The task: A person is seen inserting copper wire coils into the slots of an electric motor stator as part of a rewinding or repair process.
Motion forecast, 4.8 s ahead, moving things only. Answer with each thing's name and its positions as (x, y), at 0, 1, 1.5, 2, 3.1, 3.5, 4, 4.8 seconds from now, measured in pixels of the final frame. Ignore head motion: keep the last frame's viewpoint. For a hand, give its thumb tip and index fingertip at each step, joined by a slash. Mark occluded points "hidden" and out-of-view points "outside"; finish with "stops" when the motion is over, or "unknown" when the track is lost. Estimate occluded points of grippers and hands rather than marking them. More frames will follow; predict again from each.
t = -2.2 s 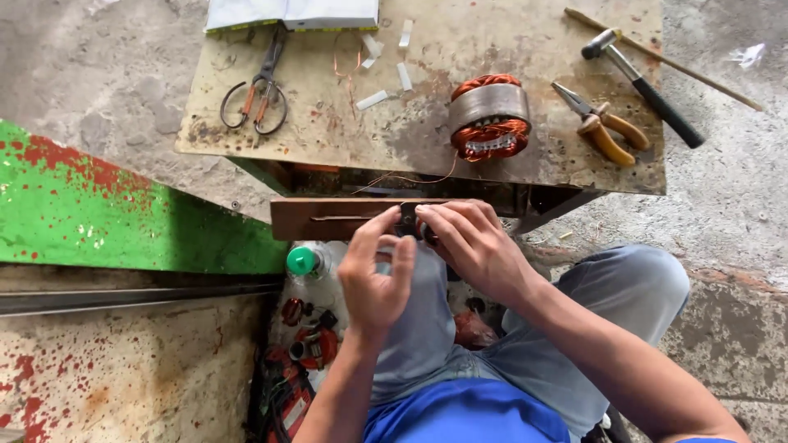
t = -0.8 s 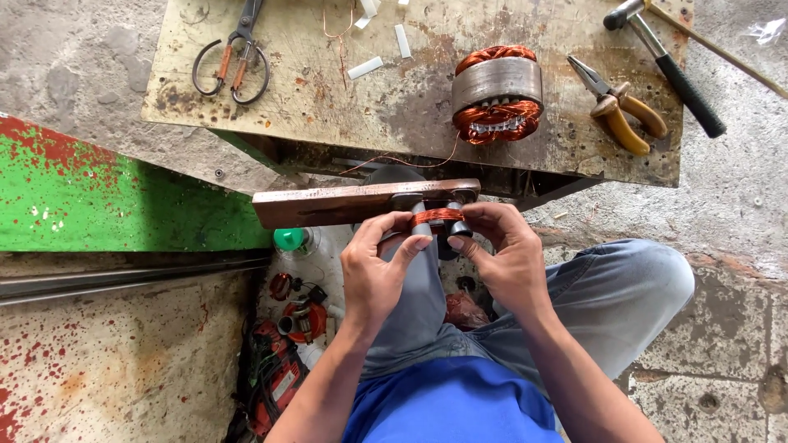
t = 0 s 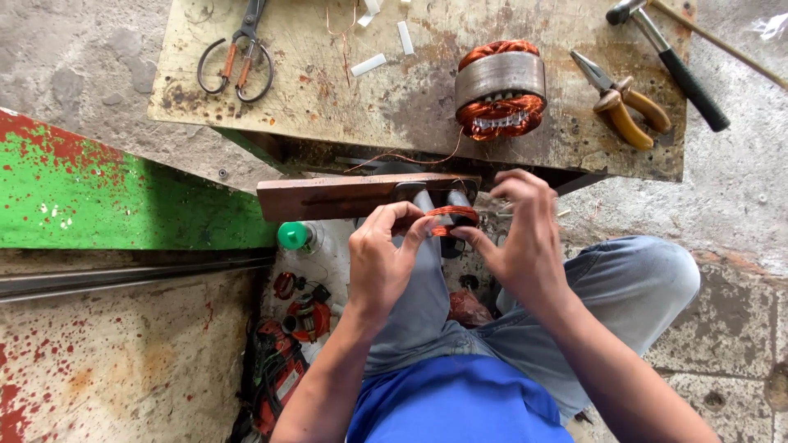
wooden coil winding jig: (368, 197) (357, 185) (347, 197) (307, 261) hidden hidden hidden hidden
small copper wire coil: (451, 218) (414, 207) (439, 216) (647, 124) (647, 140) (572, 186) (531, 193) (630, 150)
left hand: (434, 219)/(419, 219) (413, 206)/(396, 171) (433, 221)/(403, 184) (327, 253)/(301, 254) (417, 248)/(415, 223) (540, 205)/(549, 192) (520, 222)/(531, 224) (548, 160)/(551, 151)
right hand: (458, 230)/(487, 197) (423, 223)/(420, 212) (439, 240)/(440, 229) (631, 156)/(604, 182) (658, 164)/(643, 178) (589, 191)/(560, 216) (543, 205)/(531, 233) (623, 182)/(603, 202)

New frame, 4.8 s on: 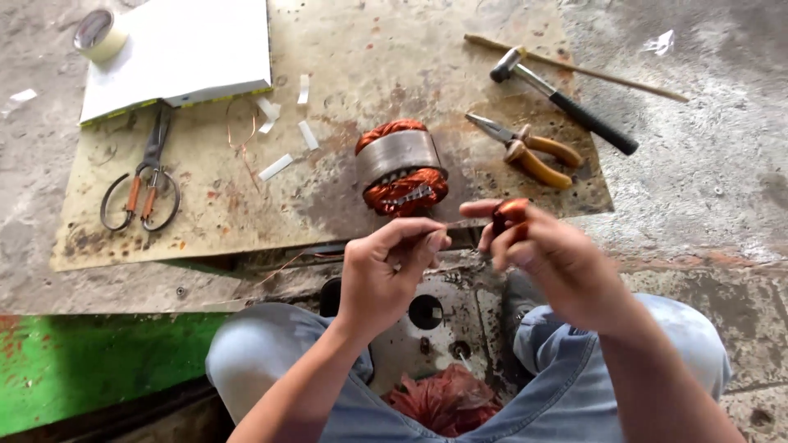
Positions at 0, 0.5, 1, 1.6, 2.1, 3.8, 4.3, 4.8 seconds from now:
small copper wire coil: (510, 218) (443, 235) (429, 236) (423, 234) (440, 252) hidden hidden (511, 310)
left hand: (440, 241)/(442, 230) (432, 254)/(421, 212) (417, 251)/(413, 229) (413, 240)/(407, 223) (415, 245)/(419, 236) unknown
right hand: (512, 254)/(504, 277) (452, 264)/(447, 243) (425, 264)/(420, 247) (417, 259)/(420, 251) (434, 261)/(447, 219) unknown

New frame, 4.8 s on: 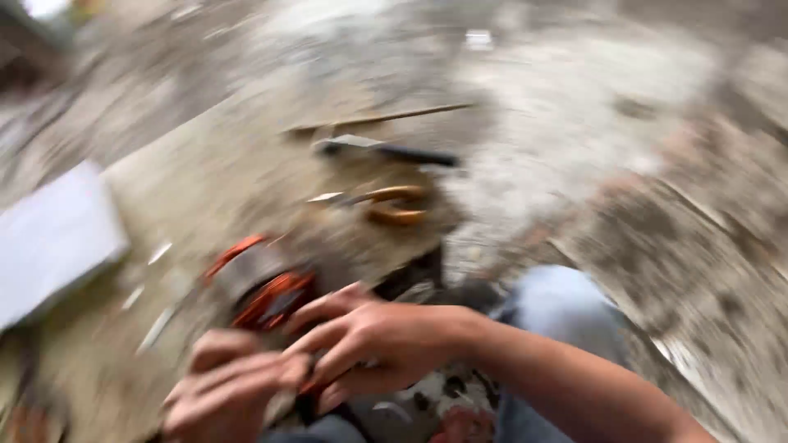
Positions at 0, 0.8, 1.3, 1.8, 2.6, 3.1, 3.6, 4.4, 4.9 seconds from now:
small copper wire coil: (308, 391) (217, 342) (218, 335) (204, 295) (209, 285) (214, 283) (219, 282) (219, 275) (222, 273)
motor stator with copper windings: (261, 283) (261, 283) (261, 283) (228, 262) (230, 295) (231, 298) (231, 303) (225, 316) (218, 319)
left hand: (265, 391)/(296, 377) (228, 374)/(188, 340) (145, 431)/(147, 404) (95, 327)/(106, 281) (133, 302)/(147, 299) (177, 318)/(168, 315) (170, 312)/(158, 319) (175, 313)/(168, 302) (178, 313)/(164, 306)
right hand: (327, 400)/(302, 393) (219, 362)/(231, 362) (221, 357)/(215, 350) (208, 340)/(216, 322) (217, 335)/(223, 310) (222, 315)/(212, 307) (222, 322)/(216, 300) (221, 314)/(216, 291) (223, 314)/(213, 291)

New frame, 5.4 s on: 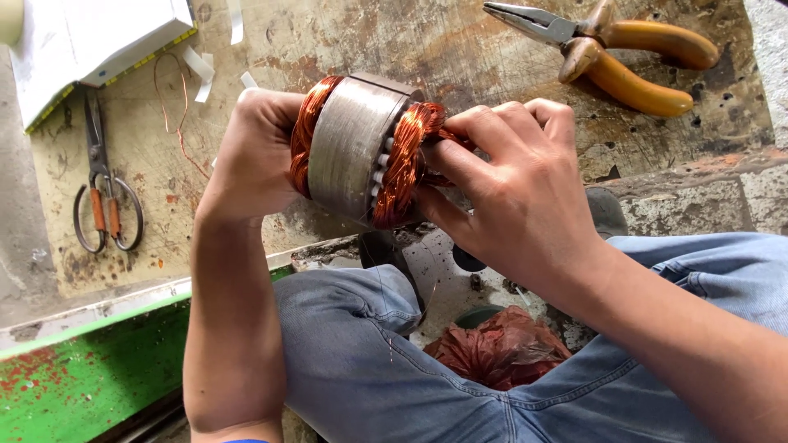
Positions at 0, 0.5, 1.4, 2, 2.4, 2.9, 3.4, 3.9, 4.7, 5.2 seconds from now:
left hand: (367, 155)/(364, 134) (349, 153)/(344, 144) (330, 121)/(302, 164) (326, 119)/(297, 160) (328, 117)/(301, 158) (332, 130)/(307, 162) (321, 124)/(303, 158) (316, 128)/(299, 162) stops
right hand: (414, 183)/(429, 149) (418, 187)/(438, 161) (426, 170)/(434, 164) (428, 168)/(438, 161) (428, 163)/(436, 160) (420, 171)/(442, 150) (425, 175)/(436, 159) (442, 171)/(435, 164) (457, 153)/(444, 161) (456, 154)/(443, 157)

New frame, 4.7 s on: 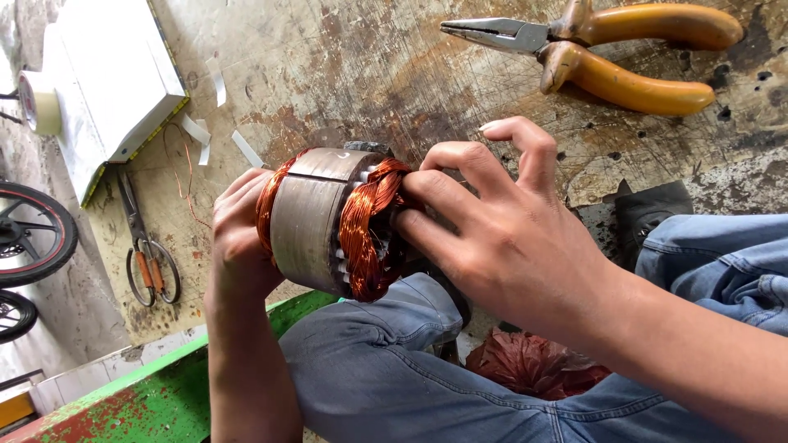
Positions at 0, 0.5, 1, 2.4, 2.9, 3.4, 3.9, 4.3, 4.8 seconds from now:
motor stator with copper windings: (331, 221) (333, 223) (335, 213) (339, 211) (341, 215) (340, 220) (338, 207) stops
left hand: (291, 197)/(284, 235) (290, 193)/(285, 231) (289, 192)/(280, 237) (283, 194)/(283, 237) (291, 189)/(293, 217) (292, 196)/(297, 212) (298, 200)/(291, 231) (291, 207)/(285, 237) (282, 206)/(276, 245)
right hand: (425, 206)/(413, 216) (425, 207)/(412, 212) (427, 206)/(410, 219) (406, 217)/(408, 200) (433, 210)/(415, 212) (412, 219)/(406, 211) (403, 222)/(406, 208) (398, 216)/(404, 206) (407, 220)/(411, 223)

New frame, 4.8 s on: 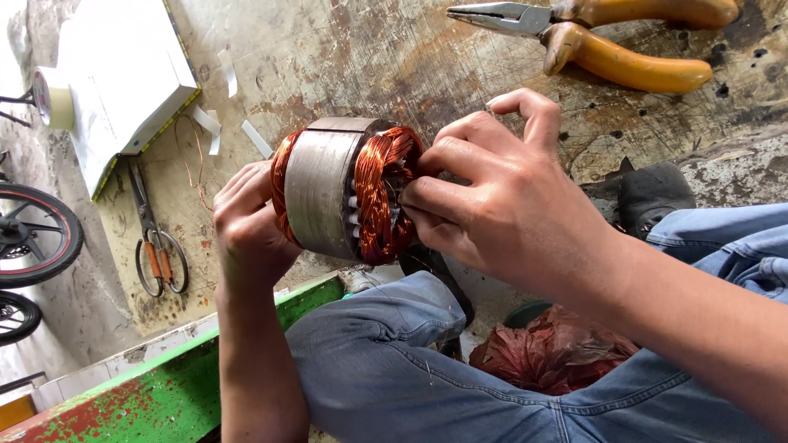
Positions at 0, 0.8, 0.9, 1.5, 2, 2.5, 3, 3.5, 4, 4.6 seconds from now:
motor stator with copper windings: (343, 190) (343, 189) (344, 189) (345, 188) (345, 185) (344, 189) (344, 191) (350, 187) (350, 187) (369, 164)
left hand: (288, 190)/(282, 228) (288, 182)/(285, 224) (287, 184)/(283, 224) (296, 197)/(289, 233) (360, 237)/(305, 219) (357, 231)/(296, 237) (358, 238)/(296, 238) (351, 232)/(306, 219) (368, 247)/(329, 210) (358, 231)/(336, 214)
right hand: (409, 199)/(413, 201) (411, 203)/(419, 203) (413, 200)/(419, 200) (409, 210)/(405, 188) (407, 213)/(414, 198) (433, 221)/(422, 206) (439, 223)/(412, 203) (440, 225)/(398, 199) (433, 227)/(390, 208) (430, 255)/(385, 231)

